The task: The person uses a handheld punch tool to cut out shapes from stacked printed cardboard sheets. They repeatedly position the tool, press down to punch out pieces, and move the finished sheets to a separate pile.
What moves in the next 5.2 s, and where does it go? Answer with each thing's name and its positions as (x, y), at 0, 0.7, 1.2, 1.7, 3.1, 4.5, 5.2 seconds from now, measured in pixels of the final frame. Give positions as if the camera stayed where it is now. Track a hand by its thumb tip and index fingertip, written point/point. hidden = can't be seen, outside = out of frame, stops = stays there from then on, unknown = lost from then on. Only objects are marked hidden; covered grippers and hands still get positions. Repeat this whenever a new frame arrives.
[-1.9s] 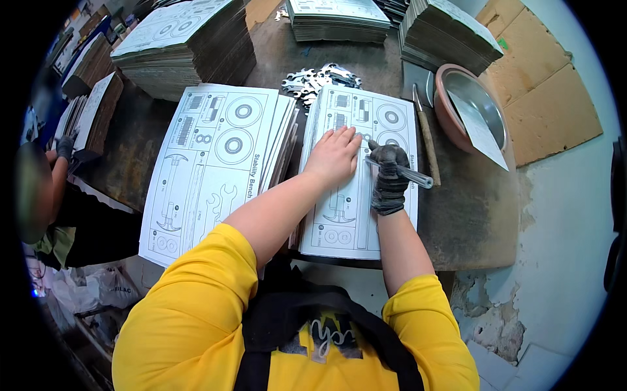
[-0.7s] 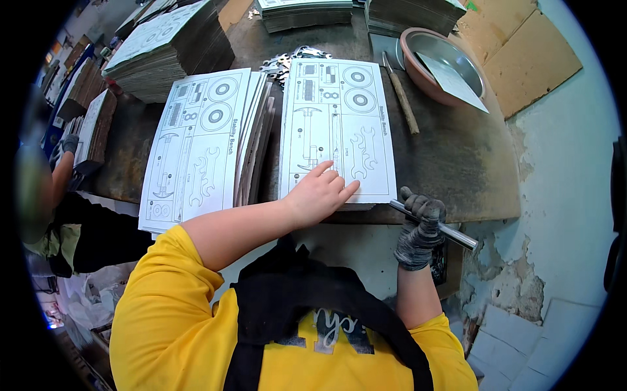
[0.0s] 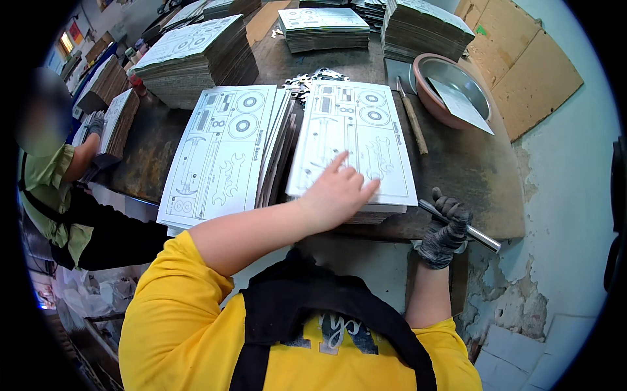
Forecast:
metal rod punch tool: (459, 226) (414, 172) (381, 135) (364, 241) (405, 173) (379, 233) (453, 231)
printed cardboard sheet: (351, 140) (226, 143) (226, 143) (226, 143) hidden hidden hidden
left hand: (355, 194)/(374, 180) (261, 176)/(279, 155) (344, 134)/(348, 119) (342, 132)/(347, 118) (273, 167)/(290, 148) (346, 126)/(348, 111) (337, 180)/(360, 165)
right hand: (461, 206)/(451, 221) (410, 151)/(402, 166) (368, 120)/(364, 125) (344, 215)/(344, 216) (390, 160)/(384, 163) (355, 210)/(361, 212) (457, 211)/(444, 225)

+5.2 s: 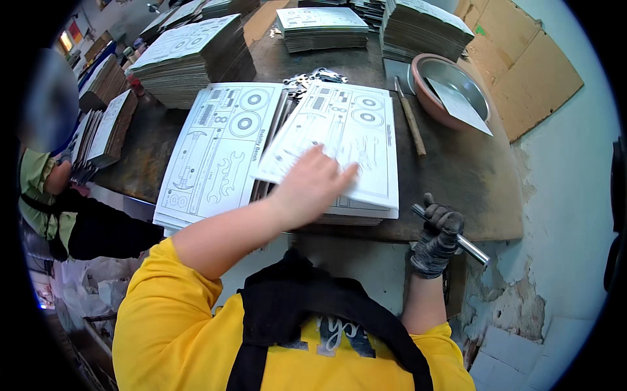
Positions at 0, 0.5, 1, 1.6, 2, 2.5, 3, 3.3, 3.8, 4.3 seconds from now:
metal rod punch tool: (451, 235) (418, 202) (377, 142) (356, 248) (417, 241) (446, 236) (407, 182) (376, 135) (360, 213) (412, 232)
printed cardboard sheet: (335, 142) (223, 153) (223, 144) (223, 144) (223, 144) (223, 144) hidden hidden hidden hidden
printed cardboard sheet: hidden (344, 147) (344, 147) (344, 147) (344, 147) (315, 123) (222, 144) stops
left hand: (332, 183)/(355, 168) (206, 210)/(221, 193) (340, 136)/(345, 122) (340, 132)/(343, 117) (348, 214)/(357, 189) (263, 165)/(289, 143) (246, 181)/(262, 157) (339, 134)/(343, 115) (338, 133)/(341, 119) (350, 182)/(353, 164)
right hand: (455, 214)/(441, 229) (414, 181)/(406, 198) (368, 125)/(364, 137) (334, 223)/(341, 232) (416, 219)/(407, 235) (450, 219)/(437, 232) (405, 163)/(394, 176) (365, 117)/(361, 130) (341, 188)/(339, 182) (408, 212)/(401, 226)

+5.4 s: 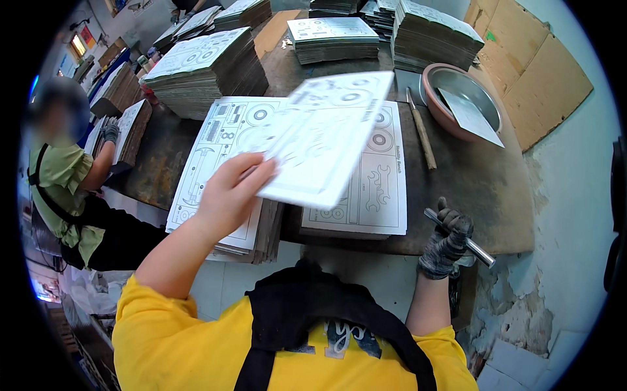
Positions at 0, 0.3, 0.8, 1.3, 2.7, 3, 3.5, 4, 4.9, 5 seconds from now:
metal rod punch tool: (460, 238) (440, 215) (384, 155) (367, 224) (427, 222) (395, 168) (381, 161) (374, 245) (444, 229) (440, 225)
printed cardboard sheet: (321, 137) (233, 165) (234, 160) (234, 160) hidden hidden hidden hidden hidden hidden
printed cardboard sheet: (364, 178) (364, 178) (364, 178) (364, 178) (225, 166) (227, 160) (227, 160) (227, 160) hidden hidden
printed cardboard sheet: hidden hidden hidden hidden (353, 160) (353, 160) (353, 160) (353, 160) (227, 158) (218, 166)
left hand: (254, 181)/(273, 165) (200, 242)/(215, 225) (352, 147)/(355, 131) (349, 149)/(354, 135) (198, 237)/(211, 225) (315, 163)/(332, 145) (347, 148)/(350, 131) (345, 146)/(346, 129) (199, 220)/(212, 204) (195, 226)/(208, 210)
right hand: (462, 220)/(452, 230) (439, 197)/(430, 211) (375, 139)/(370, 148) (358, 198)/(349, 191) (424, 202)/(418, 217) (389, 148)/(381, 162) (364, 143)/(361, 151) (355, 219)/(355, 231) (444, 212)/(435, 223) (440, 207)/(431, 219)

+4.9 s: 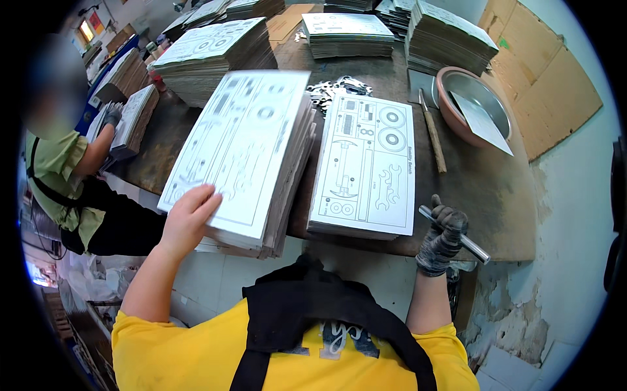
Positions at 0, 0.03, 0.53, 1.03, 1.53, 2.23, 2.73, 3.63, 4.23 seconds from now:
metal rod punch tool: (455, 234) (451, 230) (396, 155) (376, 209) (420, 260) (446, 234) (398, 158) (393, 251) (462, 254)
printed cardboard sheet: (240, 149) (230, 157) (237, 150) (237, 150) (237, 150) hidden hidden hidden hidden
printed cardboard sheet: (364, 161) (364, 161) (364, 161) (364, 161) (364, 161) (239, 155) (224, 153) stops
left hand: (208, 210)/(224, 195) (204, 217)/(218, 201) (356, 149)/(364, 129) (359, 151)/(363, 133) (365, 198)/(376, 182) (206, 218)/(221, 203) (349, 157)/(358, 138) (360, 163)/(363, 147) (358, 219)/(379, 208)
right hand: (456, 217)/(446, 227) (452, 212)/(443, 223) (391, 139)/(383, 147) (358, 188)/(360, 181) (415, 231)/(406, 244) (445, 213)/(437, 226) (390, 142)/(383, 150) (385, 227)/(379, 237) (464, 237)/(453, 248)

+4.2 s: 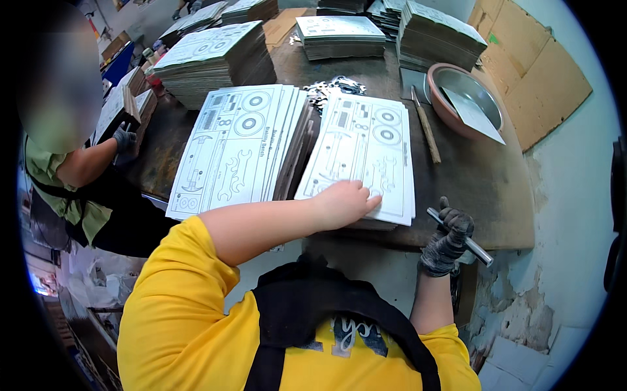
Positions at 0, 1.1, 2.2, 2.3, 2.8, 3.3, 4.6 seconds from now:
metal rod punch tool: (460, 236) (392, 157) (432, 265) (438, 271) (474, 240) (439, 180) (467, 200)
printed cardboard sheet: (355, 153) (227, 148) (227, 148) (227, 148) (227, 148) hidden hidden
printed cardboard sheet: hidden (362, 160) (362, 160) (360, 158) (335, 119) (236, 150) (253, 146)
left hand: (357, 208)/(377, 196) (358, 147)/(360, 131) (369, 211)/(373, 190) (360, 225)/(371, 206) (290, 176)/(308, 154) (229, 216)/(234, 191) (327, 200)/(319, 192)
right hand: (461, 217)/(451, 230) (387, 140)/(379, 151) (429, 245)/(422, 256) (437, 252)/(429, 262) (476, 221)/(466, 231) (435, 159)/(428, 173) (464, 184)/(458, 200)

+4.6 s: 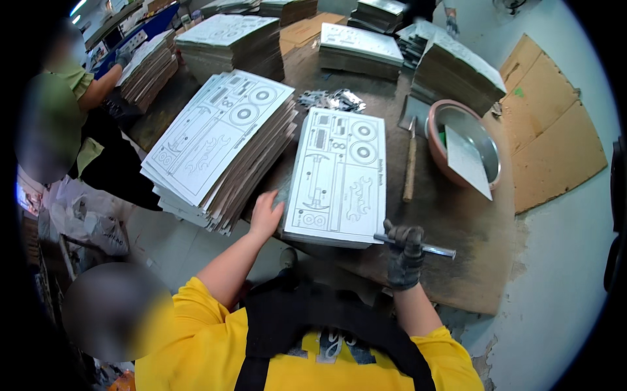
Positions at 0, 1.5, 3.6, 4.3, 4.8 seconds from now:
metal rod punch tool: (415, 246) (372, 254) (339, 274) (430, 278) (396, 239)
printed cardboard sheet: hidden hidden (339, 175) (331, 169) (204, 134)
left hand: (283, 204)/(280, 195) (330, 183)/(336, 168) (328, 187)/(332, 172) (320, 208)/(339, 195) (178, 191)/(194, 173)
right hand: (416, 229)/(408, 243) (360, 233)/(356, 243) (323, 250)/(325, 251) (433, 260)/(423, 270) (395, 219)/(388, 232)

